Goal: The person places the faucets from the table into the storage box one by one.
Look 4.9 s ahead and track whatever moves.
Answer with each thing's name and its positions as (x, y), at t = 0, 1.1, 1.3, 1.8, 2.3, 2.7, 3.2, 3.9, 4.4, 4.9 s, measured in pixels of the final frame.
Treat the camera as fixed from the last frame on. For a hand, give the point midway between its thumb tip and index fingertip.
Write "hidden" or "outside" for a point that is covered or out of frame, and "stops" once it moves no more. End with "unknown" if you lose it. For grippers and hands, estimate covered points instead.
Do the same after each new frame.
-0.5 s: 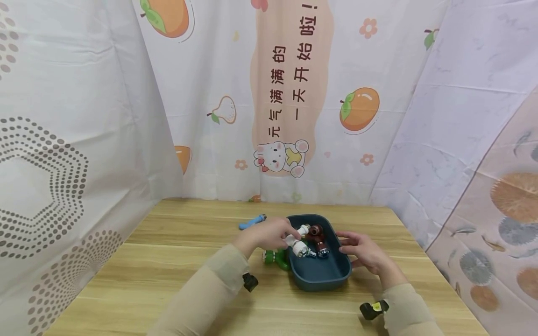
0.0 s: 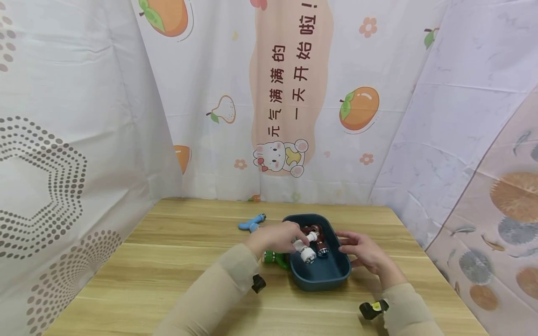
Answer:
white faucet: (306, 248) (319, 263) (320, 264) (320, 268) stops
left hand: (300, 252) (315, 267) (317, 270) (321, 268) (320, 262) (316, 252) (307, 239) (287, 228) (280, 229) (275, 236)

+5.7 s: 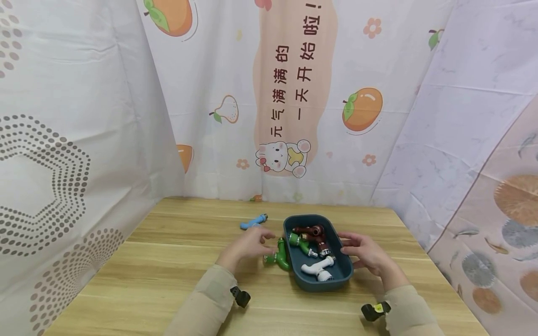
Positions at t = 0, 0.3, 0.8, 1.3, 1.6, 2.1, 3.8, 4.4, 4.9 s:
green faucet: (279, 257) (279, 257) (280, 256) (281, 256) (280, 256) (280, 255) (271, 241) (269, 236) (271, 236)
left hand: (274, 247) (273, 251) (274, 258) (273, 262) (273, 262) (273, 261) (264, 247) (262, 241) (264, 240)

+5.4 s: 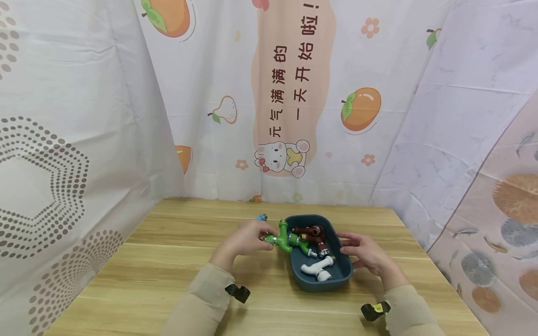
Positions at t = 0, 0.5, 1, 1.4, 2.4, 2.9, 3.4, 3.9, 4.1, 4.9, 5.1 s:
green faucet: (280, 240) (294, 241) (304, 244) (312, 248) (326, 257) (331, 262) stops
left hand: (274, 245) (287, 246) (298, 248) (306, 252) (321, 261) (326, 261) (324, 258) (318, 246) (314, 238) (290, 213) (285, 210)

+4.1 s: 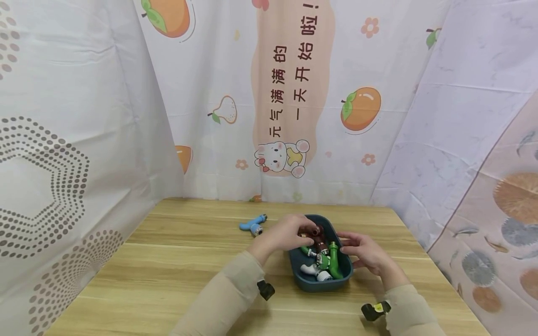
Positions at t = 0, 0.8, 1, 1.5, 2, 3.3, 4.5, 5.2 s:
left hand: (314, 238) (290, 213) (285, 210) (274, 206) (268, 206) (259, 223) (256, 229) (257, 227)

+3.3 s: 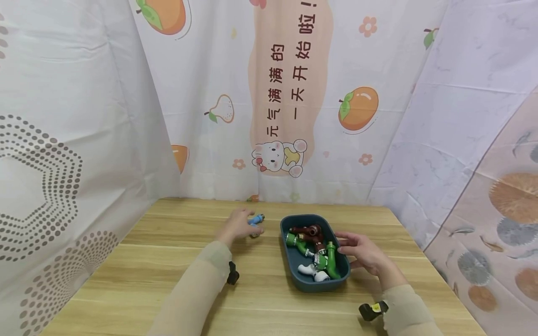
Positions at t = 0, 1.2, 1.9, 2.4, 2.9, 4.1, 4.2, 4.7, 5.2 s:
light blue faucet: (254, 222) (252, 223) (252, 223) (252, 223) (251, 224) (253, 214) (254, 213) (255, 208) (260, 204)
left hand: (256, 223) (254, 229) (254, 228) (253, 228) (253, 229) (255, 218) (255, 217) (258, 212) (262, 208)

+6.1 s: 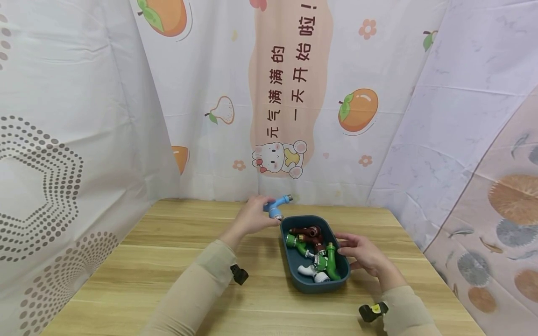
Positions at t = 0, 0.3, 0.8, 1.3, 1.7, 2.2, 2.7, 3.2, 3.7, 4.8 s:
light blue faucet: (275, 206) (280, 209) (288, 216) (294, 224) (299, 229) (303, 235) (306, 241) (302, 250) stops
left hand: (276, 212) (281, 215) (290, 221) (298, 229) (302, 235) (306, 242) (309, 250) (310, 247) (308, 243) (297, 221)
right hand: (336, 245) (336, 245) (336, 245) (336, 245) (336, 245) (336, 245) (336, 245) (336, 245) (336, 245) (339, 232)

